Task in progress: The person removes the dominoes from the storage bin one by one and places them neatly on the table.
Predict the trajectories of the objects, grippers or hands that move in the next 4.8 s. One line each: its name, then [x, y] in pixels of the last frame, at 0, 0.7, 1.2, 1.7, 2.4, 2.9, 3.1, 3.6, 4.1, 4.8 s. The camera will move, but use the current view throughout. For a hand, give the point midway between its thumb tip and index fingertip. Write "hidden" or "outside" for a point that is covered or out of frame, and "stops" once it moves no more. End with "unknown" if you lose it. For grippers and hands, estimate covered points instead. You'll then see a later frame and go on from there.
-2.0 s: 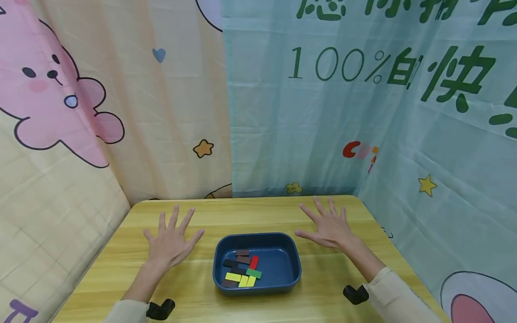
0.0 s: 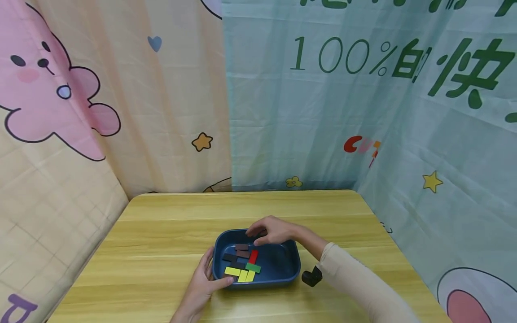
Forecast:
red domino: [253, 257] [253, 258] [253, 258] [249, 255] [263, 235] [279, 223] [286, 219] [304, 224] [312, 234] [310, 238]
right hand: [248, 241] [247, 255] [249, 259] [248, 256] [261, 236] [278, 224] [286, 220] [303, 224] [311, 234] [310, 238]

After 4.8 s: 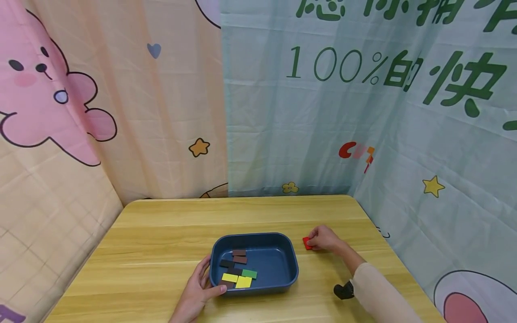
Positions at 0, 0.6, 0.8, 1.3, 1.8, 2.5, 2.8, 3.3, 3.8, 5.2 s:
green domino: [249, 274] [249, 274] [249, 274] [249, 274] [249, 274] [249, 274] [249, 274] [249, 274] [249, 273] [251, 257]
right hand: [307, 244] [307, 241] [301, 234] [286, 229] [274, 232] [257, 243] [251, 251] [245, 266] [244, 273] [247, 259]

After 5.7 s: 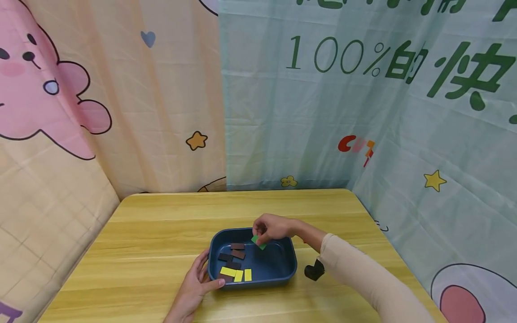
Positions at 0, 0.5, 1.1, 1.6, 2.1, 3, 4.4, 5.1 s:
green domino: [258, 242] [267, 232] [287, 222] [301, 222] [310, 228] [313, 237] stops
right hand: [254, 244] [263, 233] [284, 222] [299, 222] [309, 228] [313, 238] [307, 223] [287, 220]

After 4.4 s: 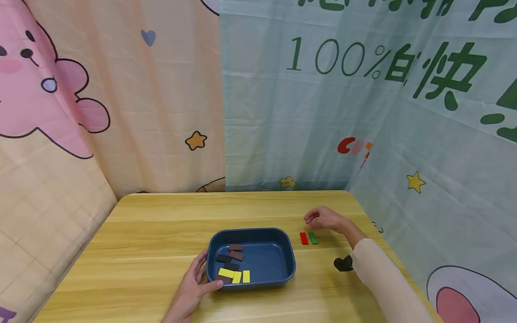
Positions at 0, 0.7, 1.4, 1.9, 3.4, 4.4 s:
right hand: [305, 225] [286, 221] [261, 231] [247, 242] [243, 275] [246, 268]

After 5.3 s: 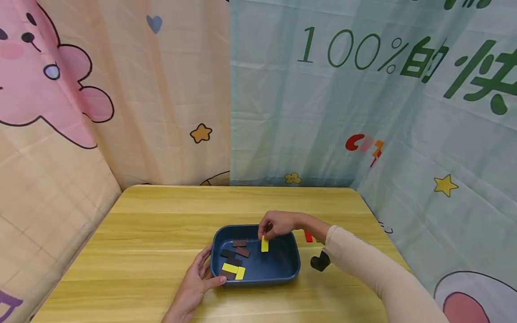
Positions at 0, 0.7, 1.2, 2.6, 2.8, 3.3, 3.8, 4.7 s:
yellow domino: [265, 244] [282, 226] [298, 221] [326, 233] stops
right hand: [261, 241] [275, 223] [293, 217] [323, 231] [323, 231] [325, 228] [314, 223] [272, 225]

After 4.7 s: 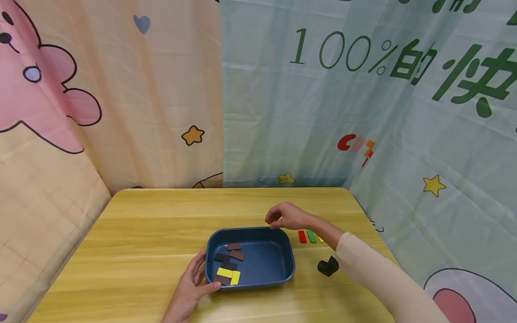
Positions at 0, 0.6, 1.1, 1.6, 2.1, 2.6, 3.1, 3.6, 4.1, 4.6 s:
brown domino: [238, 255] [238, 255] [238, 255] [235, 254] [236, 255] [236, 258] [237, 248] [237, 246] [247, 241] [258, 237]
right hand: [266, 227] [241, 241] [231, 253] [230, 258] [231, 260] [232, 264] [231, 255] [232, 253] [242, 246] [252, 239]

